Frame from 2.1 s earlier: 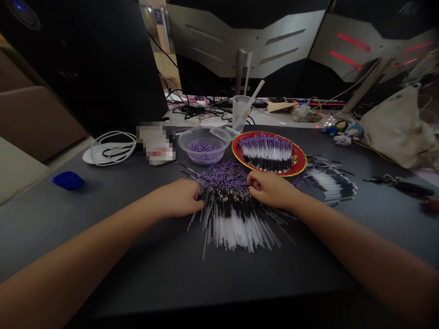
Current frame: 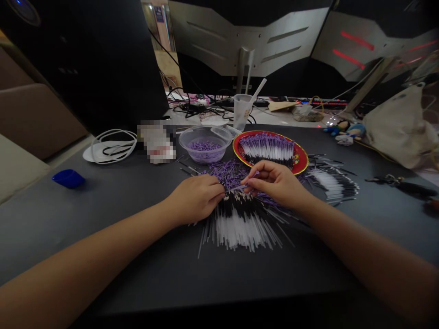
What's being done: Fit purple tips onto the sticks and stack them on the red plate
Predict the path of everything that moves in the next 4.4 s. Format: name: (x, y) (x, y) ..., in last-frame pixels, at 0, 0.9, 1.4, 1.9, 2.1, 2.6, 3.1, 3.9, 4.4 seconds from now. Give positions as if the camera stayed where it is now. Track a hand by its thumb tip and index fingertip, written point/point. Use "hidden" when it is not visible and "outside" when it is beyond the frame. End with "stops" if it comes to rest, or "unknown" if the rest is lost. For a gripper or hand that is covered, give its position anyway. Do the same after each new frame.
small purple tip: (247, 182) (241, 186) (242, 184) (242, 185) (243, 185) (236, 196) (235, 183) (240, 178) (242, 178)
thin clear and black stick: (224, 193) (227, 189) (227, 191) (228, 190) (227, 193) (230, 198) (226, 187) (218, 185) (229, 185)
left hand: (222, 194)/(220, 197) (223, 195)/(223, 197) (223, 195)/(223, 197) (222, 195)/(222, 197) (223, 197)/(222, 199) (230, 202)/(230, 206) (224, 192)/(222, 191) (220, 186)/(225, 181) (223, 192)/(232, 183)
right hand: (247, 182)/(251, 179) (252, 172)/(253, 173) (253, 173)/(253, 174) (253, 173)/(253, 174) (251, 174)/(251, 175) (242, 196)/(238, 197) (241, 192)/(236, 186) (245, 178)/(243, 177) (247, 175)/(251, 172)

